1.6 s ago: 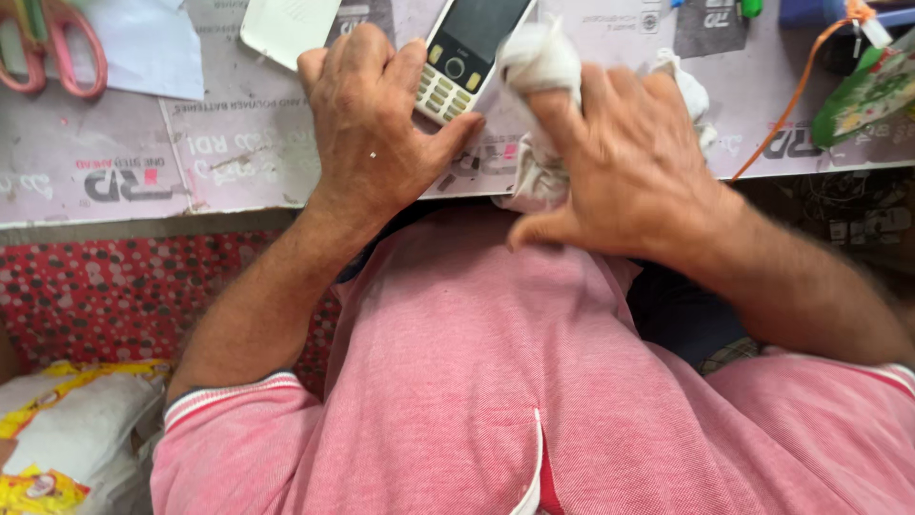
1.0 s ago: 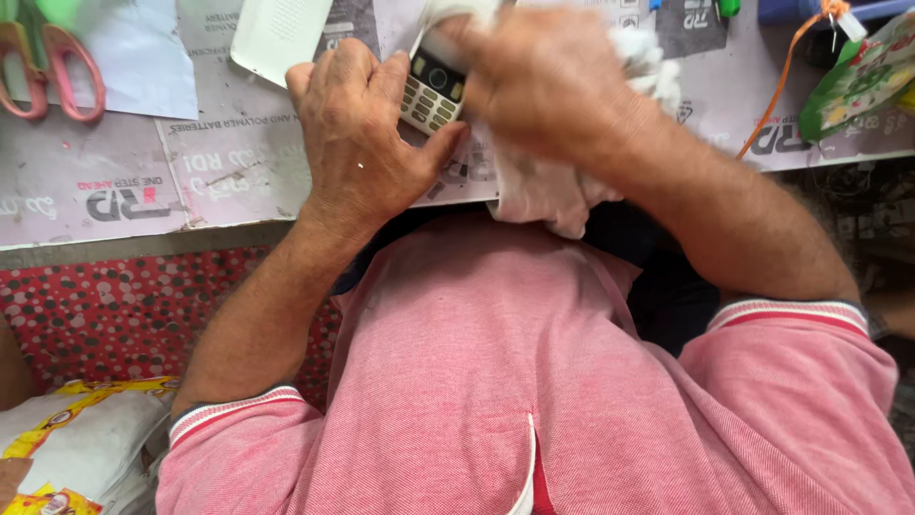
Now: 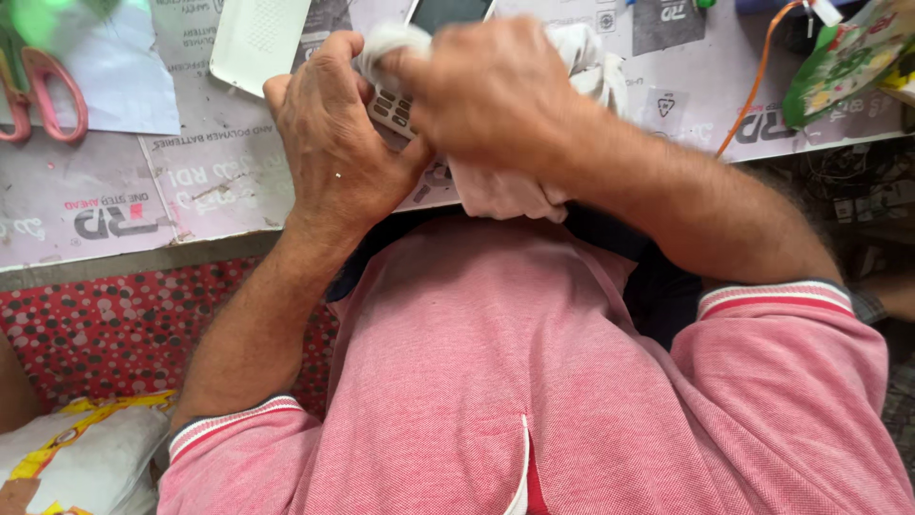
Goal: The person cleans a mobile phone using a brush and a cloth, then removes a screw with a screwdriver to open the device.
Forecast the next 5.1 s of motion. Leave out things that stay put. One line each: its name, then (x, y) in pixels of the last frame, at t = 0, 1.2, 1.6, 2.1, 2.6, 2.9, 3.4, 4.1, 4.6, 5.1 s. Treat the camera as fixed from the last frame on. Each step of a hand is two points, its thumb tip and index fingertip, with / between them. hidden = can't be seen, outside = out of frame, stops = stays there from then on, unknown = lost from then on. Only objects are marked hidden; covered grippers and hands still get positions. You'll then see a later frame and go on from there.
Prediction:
keypad mobile phone: (426, 43) (431, 50) (463, 36) (432, 66) (463, 70) (468, 88) (472, 99) (475, 110) stops
white cleaning cloth: (522, 164) hidden hidden hidden (20, 199) (20, 199) hidden hidden hidden hidden
small lime-green screwdriver: hidden hidden hidden hidden hidden (676, 16) (596, 37) (583, 17) outside outside
left hand: (443, 121)/(362, 49) (446, 95)/(404, 35) (446, 96)/(414, 44) (390, 83)/(392, 67) (455, 137)/(419, 52) (448, 150)/(435, 58) (443, 172)/(427, 69) (450, 166)/(447, 83) stops
right hand: (428, 76)/(410, 47) (357, 156)/(310, 116) (320, 86)/(283, 44) unknown

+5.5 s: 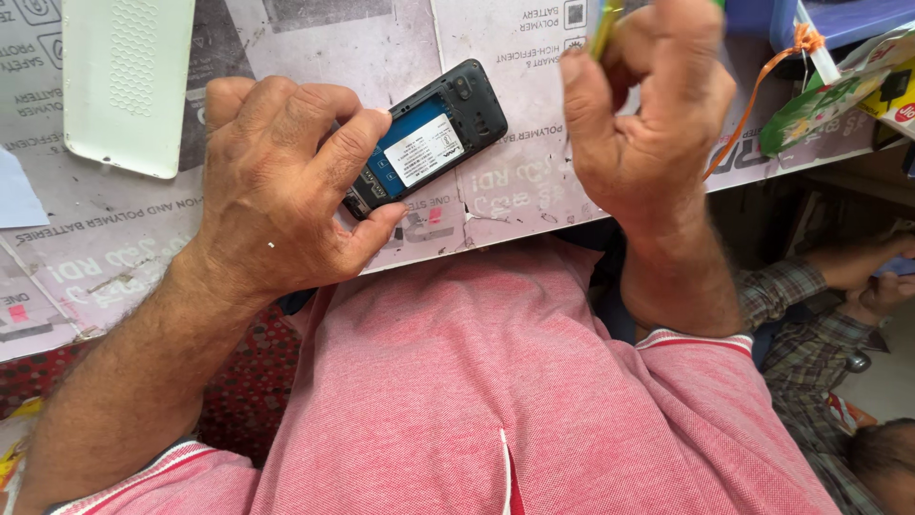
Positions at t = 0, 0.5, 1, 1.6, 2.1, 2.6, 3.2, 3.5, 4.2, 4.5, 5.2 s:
keypad mobile phone: (423, 142) (416, 142) (414, 141) (411, 174) (414, 164) (416, 158) (413, 160) (417, 157) (422, 164) (413, 177) (407, 177)
small lime-green screwdriver: (606, 26) (531, 24) (640, 88) stops
blue toothbrush: outside outside outside (542, 116) (516, 163) (506, 132) (551, 82) (520, 84) (553, 102) stops
green utility knife: (757, 20) (757, 20) hidden hidden hidden hidden hidden hidden hidden hidden (581, 180)
left hand: (397, 209)/(382, 122) (415, 217)/(376, 110) (431, 217)/(386, 95) (425, 218)/(397, 136) (428, 209)/(402, 113) (427, 200)/(399, 102) (421, 207)/(400, 111) (420, 210)/(402, 111) (423, 207)/(416, 118) (415, 217)/(413, 138) (412, 228)/(423, 127)
right hand: (563, 61)/outside (538, 75)/(545, 32) outside (597, 168)/(591, 151) (525, 165)/(509, 125) (537, 155)/(524, 113) (574, 120)/(574, 86) (536, 119)/(533, 81) unknown

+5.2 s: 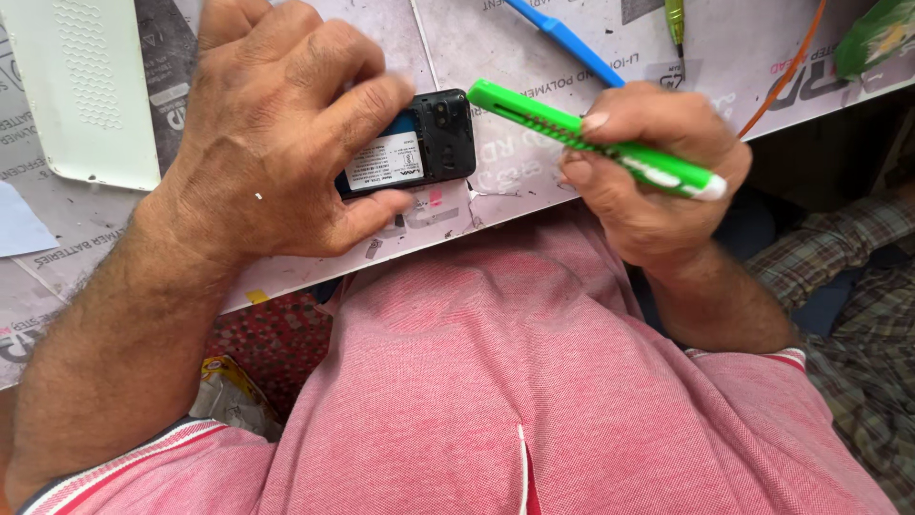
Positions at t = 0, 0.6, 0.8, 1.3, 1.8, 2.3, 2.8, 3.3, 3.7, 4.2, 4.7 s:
keypad mobile phone: (397, 147) (434, 176) (434, 176) (434, 176) (405, 156) stops
green utility knife: (598, 140) (498, 150) (503, 165) (539, 193) (613, 175) (601, 170) (592, 185) (591, 183) stops
left hand: (408, 205)/(406, 88) (417, 173)/(412, 121) (434, 181)/(412, 136) (453, 224)/(423, 158) (425, 215)/(423, 100) (397, 213)/(420, 117) (395, 214)/(418, 119) (396, 218)/(419, 123) stops
right hand: (579, 157)/(604, 117) (513, 162)/(510, 129) (507, 178)/(520, 149) (593, 291)/(553, 161) (568, 156)/(577, 133) (549, 151)/(561, 132) (542, 180)/(552, 157) (542, 163)/(554, 143) (536, 169)/(550, 151) (543, 173)/(550, 156) (538, 163)/(551, 146)

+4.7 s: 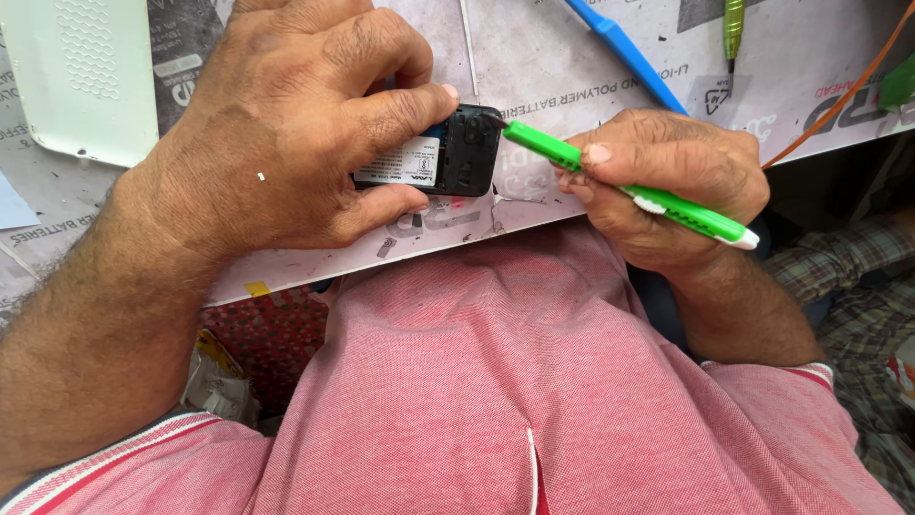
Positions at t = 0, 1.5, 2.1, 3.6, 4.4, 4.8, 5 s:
keypad mobile phone: (423, 153) (447, 150) (444, 155) (444, 154) (440, 154) (439, 147) (452, 176)
green utility knife: (629, 187) (614, 190) (613, 192) (612, 194) (613, 192) (613, 184) (621, 209)
left hand: (413, 214)/(447, 113) (452, 208)/(441, 92) (450, 218)/(442, 99) (449, 217)/(438, 101) (449, 221)/(441, 106) (442, 224)/(437, 110) (456, 234)/(457, 128)
right hand: (572, 166)/(591, 149) (578, 188)/(590, 161) (578, 176)/(588, 155) (576, 188)/(585, 163) (575, 168)/(583, 155) (580, 178)/(592, 161) (575, 182)/(582, 159)

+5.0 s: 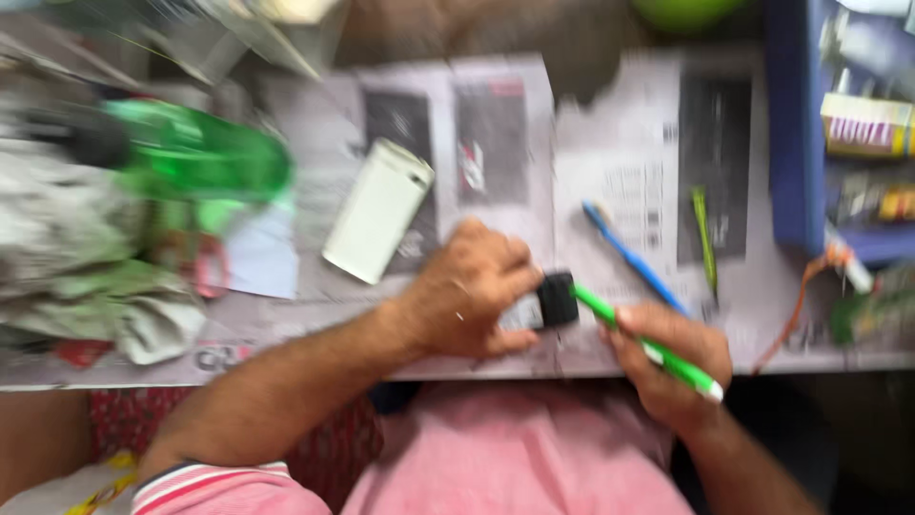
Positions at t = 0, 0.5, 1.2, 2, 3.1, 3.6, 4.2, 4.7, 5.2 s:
keypad mobile phone: (535, 305) (537, 270) (548, 285) stops
blue toothbrush: (633, 259) (633, 259) (633, 259) (632, 307) (608, 281) (612, 266) (622, 258) (643, 250) (640, 253)
green utility knife: (646, 343) (649, 293) (668, 315) (713, 226) stops
left hand: (531, 345)/(542, 277) (531, 313)/(538, 246) (544, 325)/(557, 263) (542, 319)/(551, 261) (542, 321)/(553, 259) stops
right hand: (614, 324)/(618, 307) (626, 291)/(630, 275) (641, 294)/(654, 286) (618, 306)/(639, 277) (635, 284)/(620, 251) (637, 297)/(616, 265) (635, 289)/(619, 261) (648, 272)/(650, 245) (642, 276)/(649, 256)

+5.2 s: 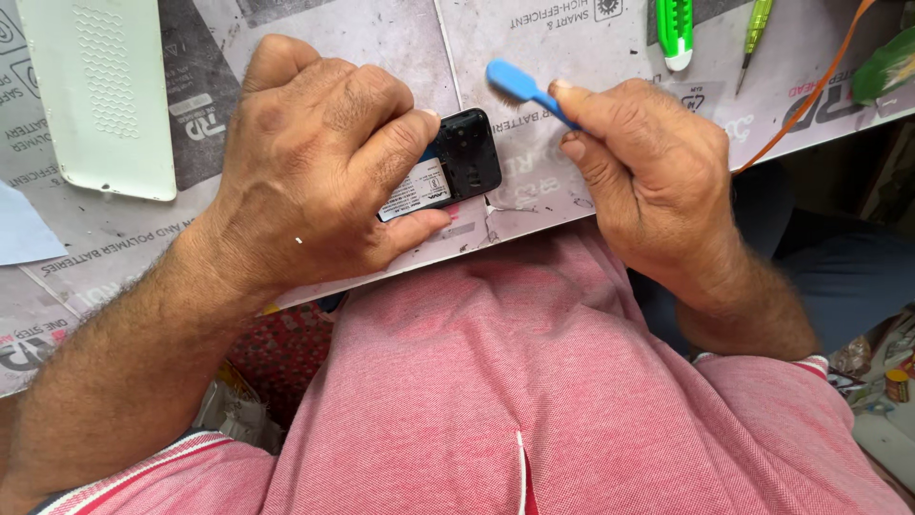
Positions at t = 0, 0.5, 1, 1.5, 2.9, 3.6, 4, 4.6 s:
keypad mobile phone: (432, 172) (421, 182) (419, 179) (419, 178) (425, 173) (443, 161) (441, 147) (438, 159)
blue toothbrush: (552, 104) (503, 141) (465, 148) (483, 139) (525, 170) (511, 114) (564, 172) (565, 156)
left hand: (440, 228)/(430, 132) (443, 232)/(407, 150) (441, 224)/(409, 139) (435, 217)/(403, 144) (442, 216)/(411, 141) (458, 197)/(426, 122) (450, 190)/(426, 108) (452, 195)/(423, 120)
right hand: (565, 137)/(570, 104) (545, 169)/(512, 129) (543, 173)/(505, 136) (531, 169)/(495, 128) (558, 193)/(490, 174) (567, 160)/(510, 138) (579, 176)/(509, 161) (552, 156)/(494, 132)

